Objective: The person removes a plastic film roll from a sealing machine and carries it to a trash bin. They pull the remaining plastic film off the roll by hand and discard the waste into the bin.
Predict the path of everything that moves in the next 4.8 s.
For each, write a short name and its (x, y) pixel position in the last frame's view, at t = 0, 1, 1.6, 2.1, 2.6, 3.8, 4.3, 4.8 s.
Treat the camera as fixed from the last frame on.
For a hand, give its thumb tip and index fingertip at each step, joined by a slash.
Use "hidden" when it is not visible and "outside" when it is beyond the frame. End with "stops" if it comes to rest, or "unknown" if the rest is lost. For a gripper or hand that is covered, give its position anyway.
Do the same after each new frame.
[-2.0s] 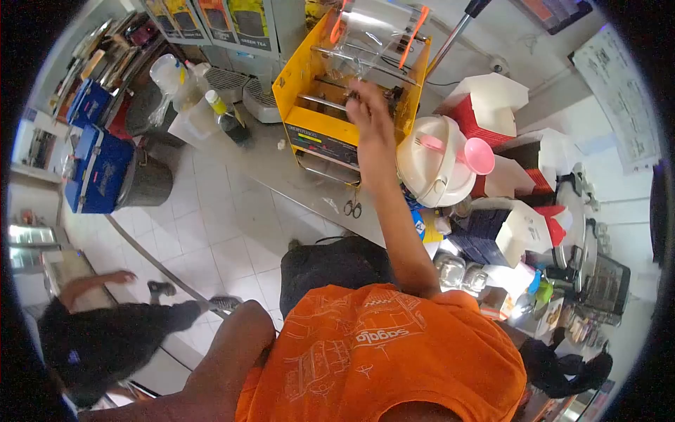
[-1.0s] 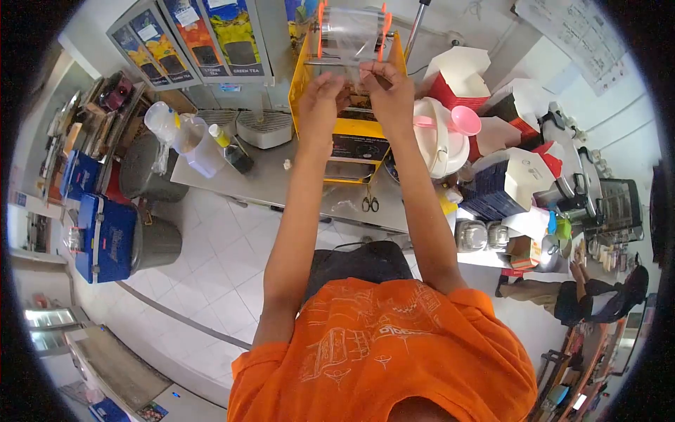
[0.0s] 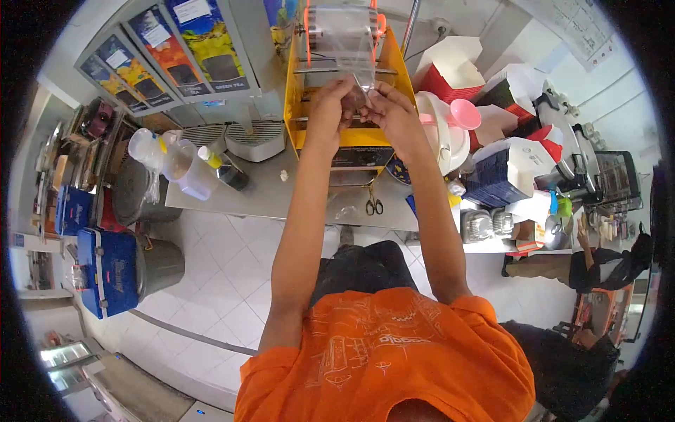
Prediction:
clear plastic sealing film: (356, 70) (344, 76) (346, 74) (346, 69) (340, 69) (344, 75) (344, 59) outside
left hand: (348, 78)/(355, 83) (326, 112)/(321, 107) (321, 150)/(316, 137) (274, 183)/(274, 182) (230, 244)/(231, 240) (254, 237)/(256, 224) (299, 116)/(300, 77) outside
right hand: (370, 90)/(360, 86) (365, 102)/(365, 94) (365, 105)/(366, 100) (364, 96)/(365, 90) (360, 95)/(375, 78) (345, 80)/(348, 78) (352, 67)/(349, 80) outside

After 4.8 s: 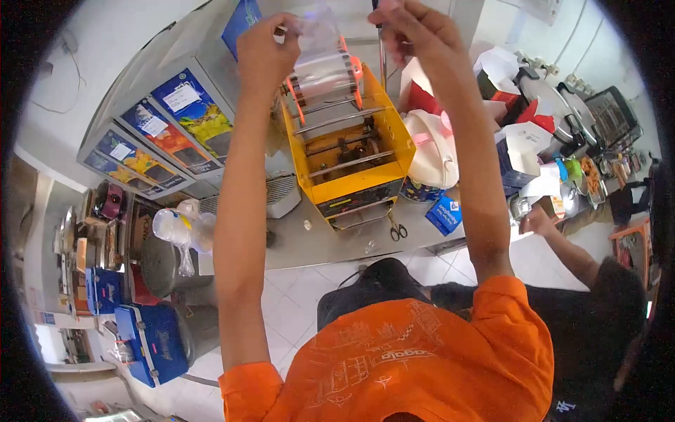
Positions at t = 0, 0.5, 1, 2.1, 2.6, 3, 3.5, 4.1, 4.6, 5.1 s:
clear plastic sealing film: (322, 32) (311, 23) (308, 24) (310, 19) (319, 61) (319, 61) (316, 95) (283, 101) stops
left hand: (300, 23)/(297, 17) outside outside outside (284, 4)/outside (261, 67)/(263, 40) (312, 99)/(325, 87) (272, 95)/(279, 75) (250, 190)/(248, 176) (248, 217)/(243, 205)
right hand: (390, 6)/(373, 25) (452, 47)/(427, 66) (432, 72)/(413, 92) (394, 219)/(385, 232) (389, 218)/(383, 232) (384, 217)/(379, 230) (378, 216)/(374, 229) (387, 213)/(382, 222) (375, 199)/(372, 210) (337, 129)/(341, 121)

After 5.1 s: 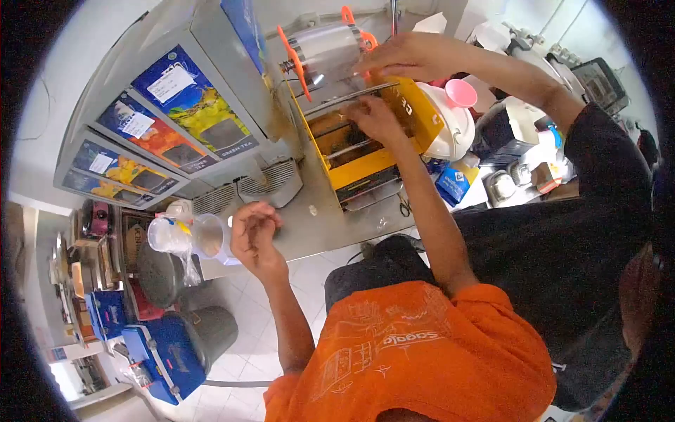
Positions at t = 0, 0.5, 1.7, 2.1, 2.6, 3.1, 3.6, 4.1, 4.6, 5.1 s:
left hand: (269, 216)/(263, 204) (265, 217)/(262, 208) (266, 213)/(265, 202) (273, 209)/(272, 199) (283, 204)/(281, 194) (281, 217)/(279, 206) (281, 226)/(279, 216) outside outside unknown
right hand: (347, 107)/(350, 98) (339, 98)/(338, 91) (330, 88)/(327, 83) (332, 86)/(330, 79) (343, 108)/(340, 94) (369, 128)/(357, 115) (420, 205)/(409, 197) (397, 232)/(391, 229) (399, 234)/(392, 230) (398, 237)/(393, 236)

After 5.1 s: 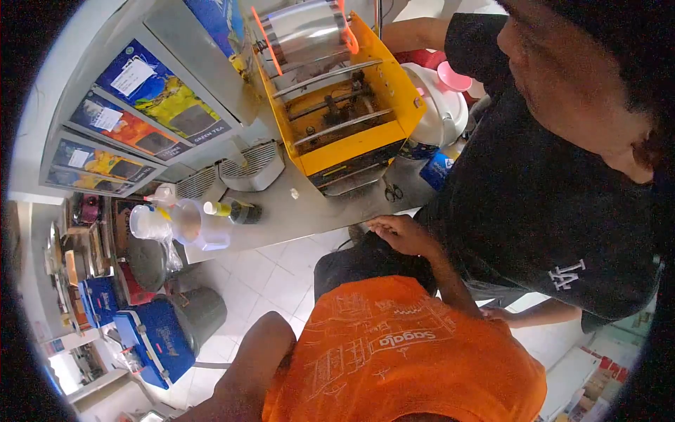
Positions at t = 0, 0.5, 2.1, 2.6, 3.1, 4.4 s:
right hand: (376, 227)/(372, 225) (374, 226)/(369, 225) (416, 165)/(410, 165) unknown

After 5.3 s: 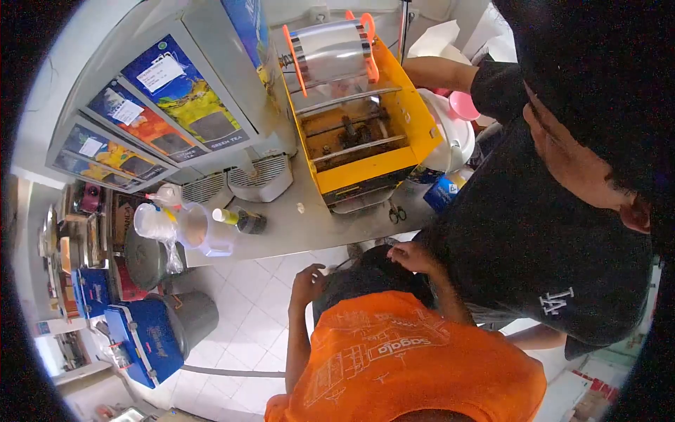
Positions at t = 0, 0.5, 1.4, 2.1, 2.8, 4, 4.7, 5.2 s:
sliding metal cup tray with ring: (362, 202) (362, 202) (362, 202) (360, 203) (360, 200) (366, 208) (368, 213) (371, 220)
left hand: (321, 274)/(325, 264) (314, 286)/(315, 279) (345, 266)/(349, 258) (312, 325)/(315, 319) (328, 297)/(333, 288) (330, 306)/(334, 299) (331, 312)/(334, 306) (333, 304)/(338, 298)
right hand: (391, 250)/(391, 251) (391, 249)/(392, 250) (369, 206)/(367, 205) (373, 199)/(370, 201) (374, 200)/(370, 200) (385, 222)/(381, 228) (387, 239)/(383, 242) (387, 245)/(384, 248)

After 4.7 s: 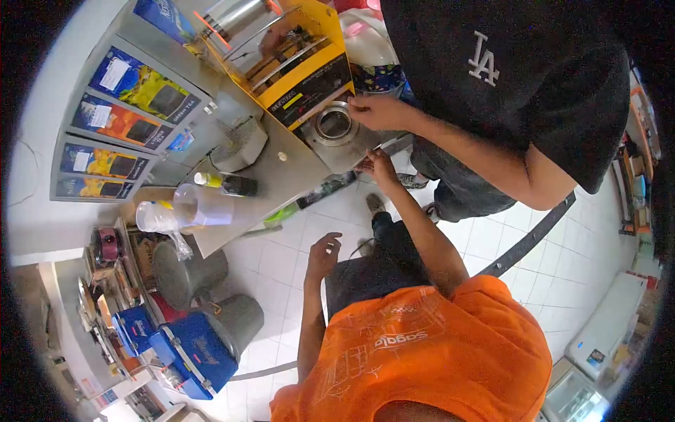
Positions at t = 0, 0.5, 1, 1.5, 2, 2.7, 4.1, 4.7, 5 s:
sliding metal cup tray with ring: (337, 129) (341, 133) (339, 133) (339, 133) (339, 133) (339, 133) (339, 133) (342, 137) (342, 151)
left hand: (338, 241)/(340, 234) (336, 231)/(339, 223) (341, 239)/(343, 234) (370, 227)/(371, 221) (349, 203)/(349, 200) (302, 177)/(293, 175) stops
right hand: (368, 147)/(366, 153) (369, 152)/(369, 158) (360, 153)/(356, 150) (360, 92)/(349, 96) (326, 135)/(323, 123) (310, 109)/(305, 98) (335, 136)/(333, 123) (378, 135)/(374, 132) (384, 148)/(382, 145)

